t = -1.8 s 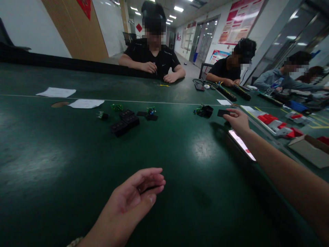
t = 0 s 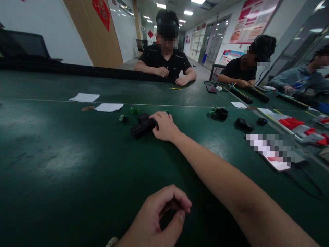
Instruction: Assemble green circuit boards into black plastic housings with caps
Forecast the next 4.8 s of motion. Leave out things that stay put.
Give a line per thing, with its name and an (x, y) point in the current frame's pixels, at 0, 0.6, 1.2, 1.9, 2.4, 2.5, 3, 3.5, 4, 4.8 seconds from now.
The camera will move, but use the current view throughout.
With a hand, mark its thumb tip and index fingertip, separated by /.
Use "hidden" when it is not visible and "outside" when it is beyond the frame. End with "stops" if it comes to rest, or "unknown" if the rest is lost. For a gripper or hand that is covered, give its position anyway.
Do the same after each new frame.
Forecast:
green circuit board with blue component: (167, 113) (166, 114) (173, 110) (189, 192) (185, 178) (184, 178) (186, 180) (187, 179) (185, 177) (188, 171)
left hand: (183, 211)/(190, 213) (182, 212)/(191, 213) (182, 204)/(187, 205) (190, 205)/(188, 183) (181, 189)/(183, 176) (180, 187)/(182, 173) (182, 190)/(183, 174) (185, 194)/(183, 178) (180, 183)/(178, 173) (186, 179)/(181, 168)
right hand: (155, 127)/(148, 119) (166, 118)/(163, 109) (169, 109)/(171, 105) (197, 194)/(194, 195) (189, 192)/(185, 171) (188, 192)/(184, 169) (186, 195)/(181, 176) (189, 193)/(189, 173) (190, 184)/(185, 171) (190, 186)/(184, 167)

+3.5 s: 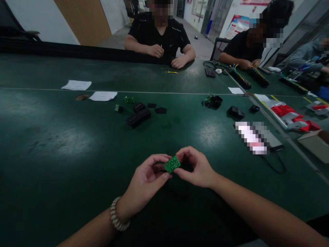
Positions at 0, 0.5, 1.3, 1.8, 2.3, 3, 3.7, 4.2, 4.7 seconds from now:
green circuit board with blue component: (172, 165) (171, 163) (174, 159) (173, 157) (173, 159) (174, 163) stops
left hand: (171, 174)/(170, 164) (168, 167)/(167, 160) (173, 164)/(170, 155) (171, 164)/(171, 155) (170, 160)/(173, 156) (172, 164)/(173, 161) (171, 164)/(173, 162) (170, 165)/(171, 164) (171, 164)/(171, 164)
right hand: (175, 173)/(176, 159) (176, 167)/(172, 158) (176, 169)/(171, 155) (177, 170)/(172, 152) (176, 170)/(173, 156) (176, 172)/(172, 159) (176, 172)/(171, 160) stops

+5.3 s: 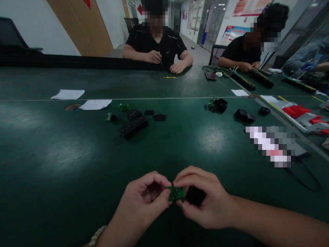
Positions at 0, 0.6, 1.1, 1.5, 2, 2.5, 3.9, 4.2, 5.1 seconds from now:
left hand: (173, 193)/(172, 193) (174, 194)/(171, 195) (172, 196)/(171, 194) (172, 194)/(171, 195) (173, 193)/(171, 194) (174, 196)/(170, 196) (171, 195)/(174, 192) (169, 197)/(173, 191) (164, 195)/(170, 187)
right hand: (182, 204)/(172, 189) (181, 207)/(171, 191) (180, 206)/(171, 189) (179, 207)/(172, 192) (178, 208)/(172, 192) (176, 212)/(174, 194) (175, 212)/(175, 194) (175, 209)/(174, 190) (176, 207)/(173, 185)

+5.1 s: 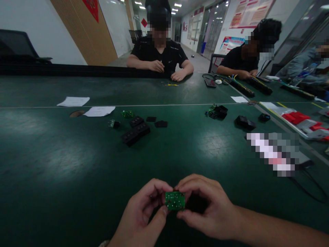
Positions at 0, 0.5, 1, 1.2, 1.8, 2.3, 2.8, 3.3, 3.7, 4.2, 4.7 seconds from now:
green circuit board with blue component: (175, 200) (176, 195) (177, 192) (178, 194) (177, 193) (178, 193) (178, 194) (177, 193) (177, 193) (176, 196) (178, 201)
left hand: (167, 204)/(174, 196) (165, 201)/(172, 188) (169, 196)/(171, 193) (175, 195)/(172, 200) (171, 199)/(169, 196) (173, 209)/(171, 196) (172, 209)/(170, 195) (170, 199)/(169, 194) (167, 202)/(167, 196) (167, 201)/(168, 196) (169, 200)/(169, 195)
right hand: (179, 217)/(177, 194) (181, 208)/(180, 190) (184, 198)/(186, 188) (185, 193)/(186, 190) (182, 196)/(182, 189) (183, 195)/(186, 193) (185, 193)/(186, 194) (188, 197)/(185, 193) (186, 208)/(180, 185) (185, 212)/(181, 192) (185, 221)/(184, 198)

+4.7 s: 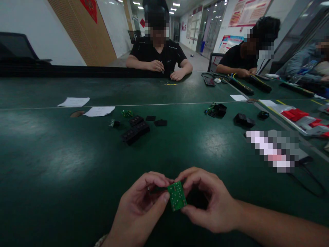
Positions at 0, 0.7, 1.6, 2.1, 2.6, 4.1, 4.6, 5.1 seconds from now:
green circuit board with blue component: (177, 196) (177, 194) (178, 189) (178, 192) (177, 196) (179, 203) (179, 200) (180, 189)
left hand: (168, 194)/(168, 190) (176, 197)/(178, 194) (172, 197)/(173, 193) (172, 202)/(172, 196) (171, 203)/(172, 202) (176, 210)/(177, 204) (176, 204)/(175, 200) (177, 198)/(174, 184)
right hand: (184, 215)/(182, 192) (184, 208)/(177, 184) (186, 197)/(184, 196) (185, 206)/(187, 201) (183, 206)/(180, 191) (193, 212)/(181, 205) (192, 209)/(180, 195) (188, 196)/(185, 192)

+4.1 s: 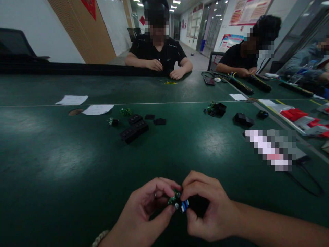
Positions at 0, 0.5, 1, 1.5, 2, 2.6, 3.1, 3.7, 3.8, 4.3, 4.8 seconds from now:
green circuit board with blue component: (178, 202) (177, 199) (178, 189) (176, 184) (176, 187) (174, 191) (174, 190) (172, 187) (173, 187) (175, 185) (178, 189)
left hand: (175, 209)/(176, 203) (174, 204)/(174, 199) (175, 197)/(173, 183) (174, 187)/(171, 178) (176, 192)/(171, 193) (178, 201)/(172, 186) (171, 194)/(172, 180) (170, 195)/(171, 188) (170, 195)/(171, 186) (170, 187)/(171, 189) (172, 193)/(172, 196)
right hand: (192, 211)/(180, 204) (191, 208)/(179, 194) (187, 195)/(184, 191) (188, 191)/(181, 175) (187, 189)/(185, 184) (188, 203)/(177, 179) (183, 196)/(181, 184) (181, 199)/(176, 180) (182, 199)/(177, 181) (185, 192)/(179, 185) (189, 192)/(186, 199)

